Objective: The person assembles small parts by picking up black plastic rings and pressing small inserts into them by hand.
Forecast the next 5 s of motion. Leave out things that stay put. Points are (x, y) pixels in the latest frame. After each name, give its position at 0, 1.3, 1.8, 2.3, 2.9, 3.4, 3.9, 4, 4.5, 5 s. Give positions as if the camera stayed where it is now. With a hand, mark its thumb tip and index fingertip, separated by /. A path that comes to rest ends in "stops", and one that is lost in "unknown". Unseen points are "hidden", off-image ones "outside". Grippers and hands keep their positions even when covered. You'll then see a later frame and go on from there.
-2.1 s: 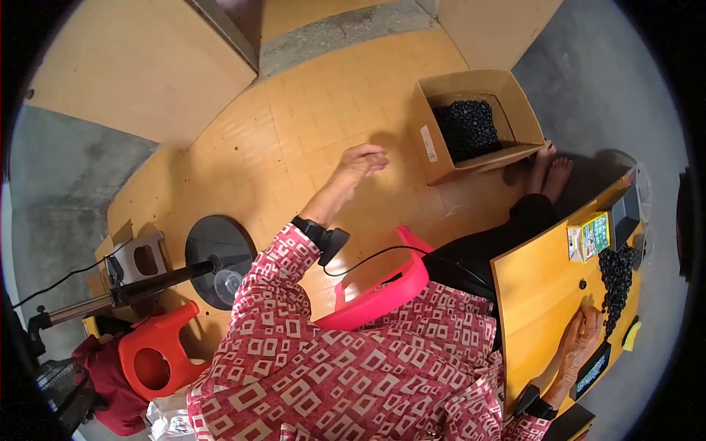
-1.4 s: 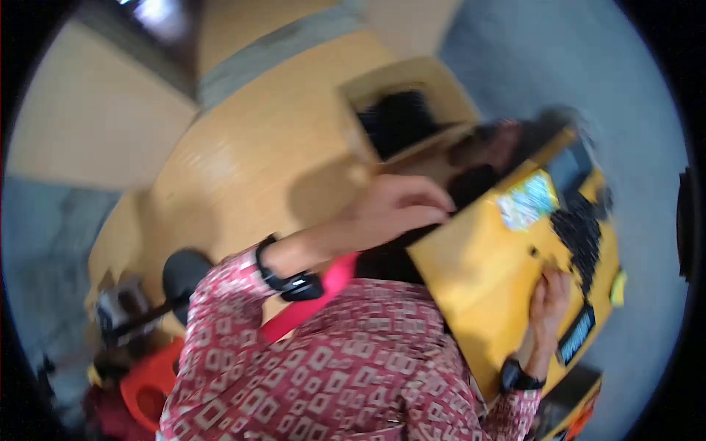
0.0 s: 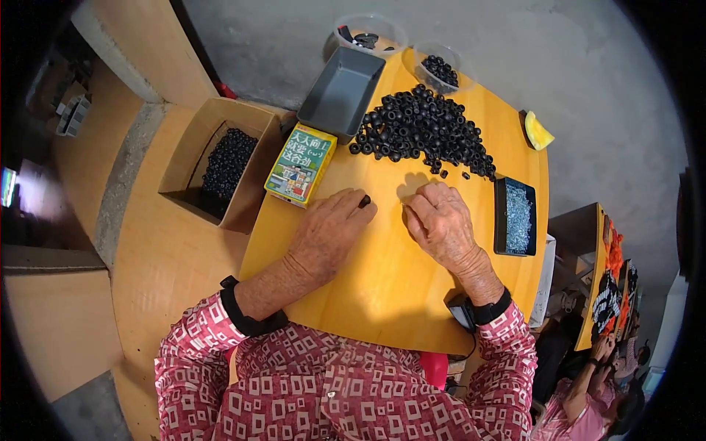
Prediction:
black plastic ring: (364, 202) (385, 296) (388, 296) (380, 298) (369, 277) (369, 277) (368, 271) (368, 271) (368, 275) (375, 303)
left hand: (358, 228)/(369, 206) (379, 286)/(380, 279) (379, 285)/(385, 278) (375, 286)/(381, 281) (362, 267)/(370, 264) (364, 272)/(370, 266) (362, 264)/(369, 259) (362, 265)/(369, 260) (366, 273)/(373, 263) (372, 304)/(379, 289)
right hand: (413, 211)/(414, 203) (390, 302)/(393, 286) (391, 299)/(395, 288) (385, 303)/(387, 291) (424, 157)/(427, 151) (433, 165)/(427, 156) (444, 179)/(443, 174) (442, 180)/(440, 174) (432, 199)/(431, 195) (392, 309)/(394, 310)

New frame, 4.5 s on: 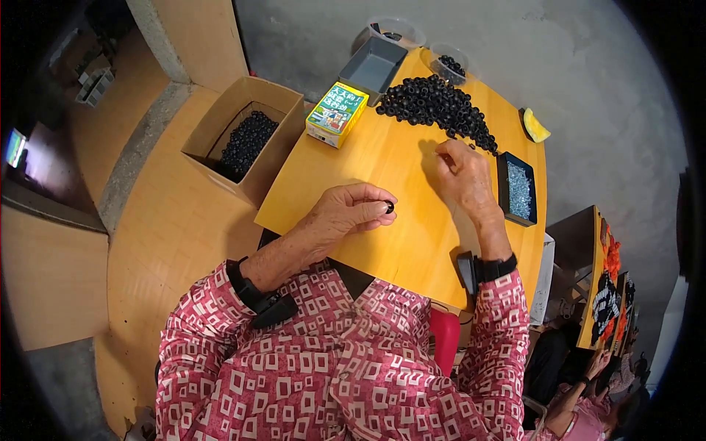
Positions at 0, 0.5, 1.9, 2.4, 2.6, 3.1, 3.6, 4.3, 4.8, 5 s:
black plastic ring: (388, 206) (395, 226) (395, 226) (388, 225) (387, 223) (383, 222) (381, 222) (384, 208) stops
small black plastic insert: (453, 151) (453, 151) (453, 151) (453, 151) (453, 151) hidden hidden (406, 216) (393, 223) (394, 225)
left hand: (386, 205)/(392, 202) (392, 230)/(398, 221) (388, 226)/(396, 218) (382, 223)/(390, 219) (380, 221)/(388, 218) (376, 218)/(384, 215) (374, 219)/(382, 214) (376, 205)/(384, 204) (384, 217)/(387, 206) (385, 220)/(387, 207)
right hand: (443, 158)/(442, 154) (411, 233)/(415, 227) (405, 239)/(407, 225) (405, 242)/(406, 227) (447, 206)/(449, 190) (448, 158)/(448, 153) (440, 204)/(439, 192) (411, 225)/(412, 213) (393, 231)/(397, 217) (393, 232)/(399, 218)

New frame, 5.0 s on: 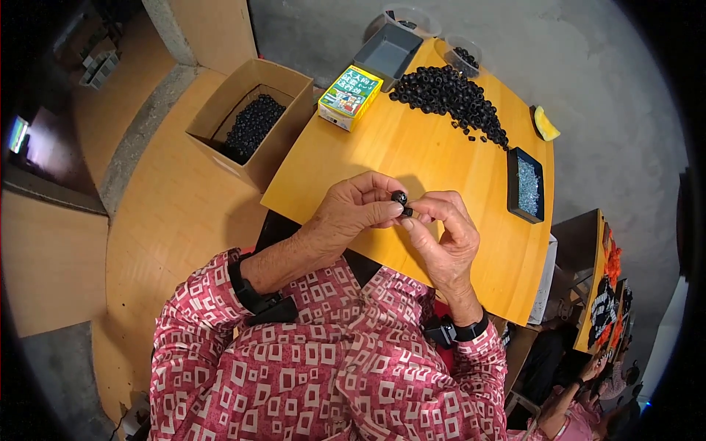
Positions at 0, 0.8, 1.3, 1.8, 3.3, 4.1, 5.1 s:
black plastic ring: (398, 198) (396, 196) (398, 197) (399, 200) (413, 229) (410, 229) (407, 226)
small black plastic insert: (407, 212) (404, 211) (404, 214) (404, 218) (429, 233) (416, 231) hidden
left hand: (397, 206)/(399, 193) (395, 207)/(397, 192) (396, 207)/(398, 194) (397, 208)/(400, 196) (407, 230)/(415, 224) (405, 232)/(414, 222) (402, 224)/(406, 226)
right hand: (405, 219)/(412, 205) (405, 217)/(412, 206) (406, 219)/(413, 208) (405, 223)/(413, 214) (430, 237)/(437, 226) (420, 240)/(421, 223) (404, 238)/(409, 217)

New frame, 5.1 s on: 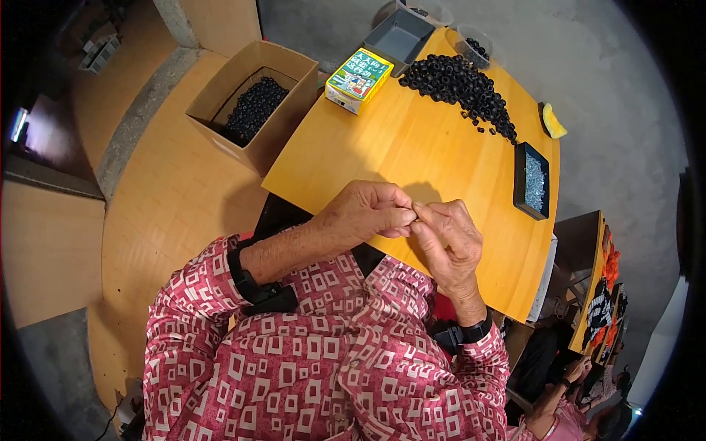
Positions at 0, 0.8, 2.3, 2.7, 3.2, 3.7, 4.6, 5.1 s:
left hand: (409, 212)/(413, 215) (408, 203)/(412, 205) (409, 204)/(409, 204) (405, 206)/(406, 206) (403, 207)/(404, 208) (406, 207)/(405, 211) (420, 176)/(435, 187) (393, 183)/(396, 184)
right hand: (410, 227)/(417, 205) (400, 218)/(418, 188) (408, 211)/(422, 193) (404, 211)/(417, 203) (402, 212)/(418, 211) (403, 206)/(419, 208) (385, 217)/(400, 209) (395, 201)/(411, 198)

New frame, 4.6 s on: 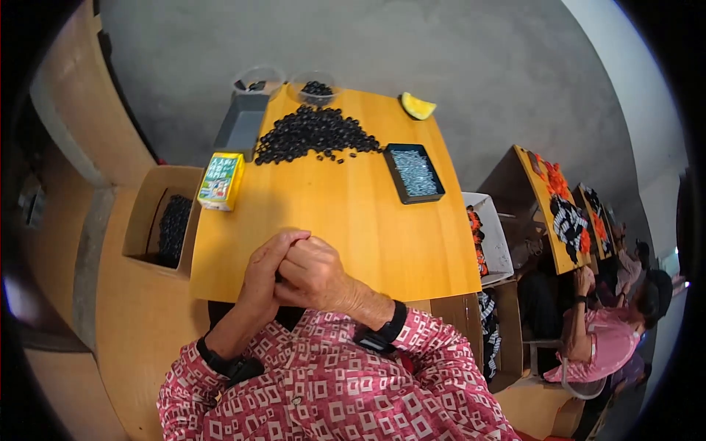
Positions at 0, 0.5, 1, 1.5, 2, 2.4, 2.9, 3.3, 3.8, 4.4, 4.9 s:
black plastic ring: hidden hidden (279, 260) (299, 251) (321, 241) (316, 239) (314, 244) (311, 243) (302, 245) (290, 247) (293, 260)
left hand: (287, 239)/(307, 238) (281, 251)/(286, 249) (274, 243)/(280, 239) (268, 229)/(294, 227) (308, 240)/(315, 234) (311, 242)/(316, 242) (307, 241)/(313, 243) (309, 243)/(314, 247) (293, 242)/(298, 241) (283, 232)/(287, 230) (287, 215)/(316, 219)
right hand: (280, 281)/(285, 271) (290, 263)/(298, 255) (281, 265)/(292, 256) (268, 286)/(278, 274) (317, 244)/(330, 237) (311, 249)/(321, 236) (309, 248)/(324, 243) (310, 250)/(323, 243) (297, 253)/(310, 245) (290, 257)/(303, 248) (294, 263)/(302, 258)

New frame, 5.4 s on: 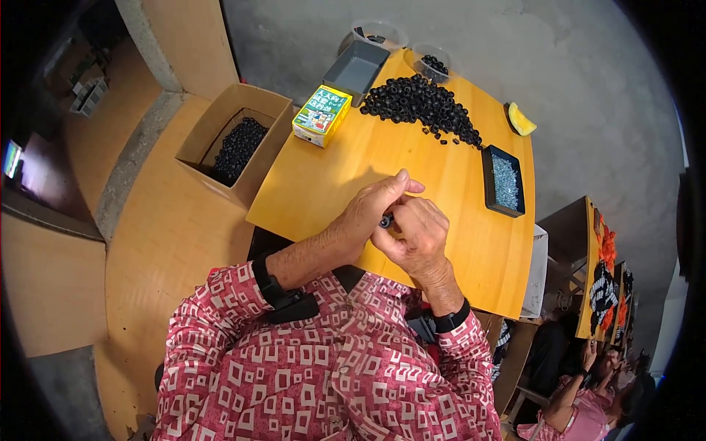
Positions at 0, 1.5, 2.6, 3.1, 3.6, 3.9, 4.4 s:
black plastic ring: (386, 222) hidden (407, 212) (398, 221) stops
left hand: (399, 171)/(419, 195) (398, 206)/(400, 208) (401, 209)/(400, 216) (396, 216)/(393, 223) (394, 224)/(392, 226) (393, 222)/(392, 226) (400, 197)/(404, 204)
right hand: (380, 219)/(392, 218) (395, 212)/(412, 209) (399, 212)/(419, 221) (392, 216)/(411, 226) (393, 219)/(411, 227) (391, 221)/(409, 229) (389, 217)/(408, 219)

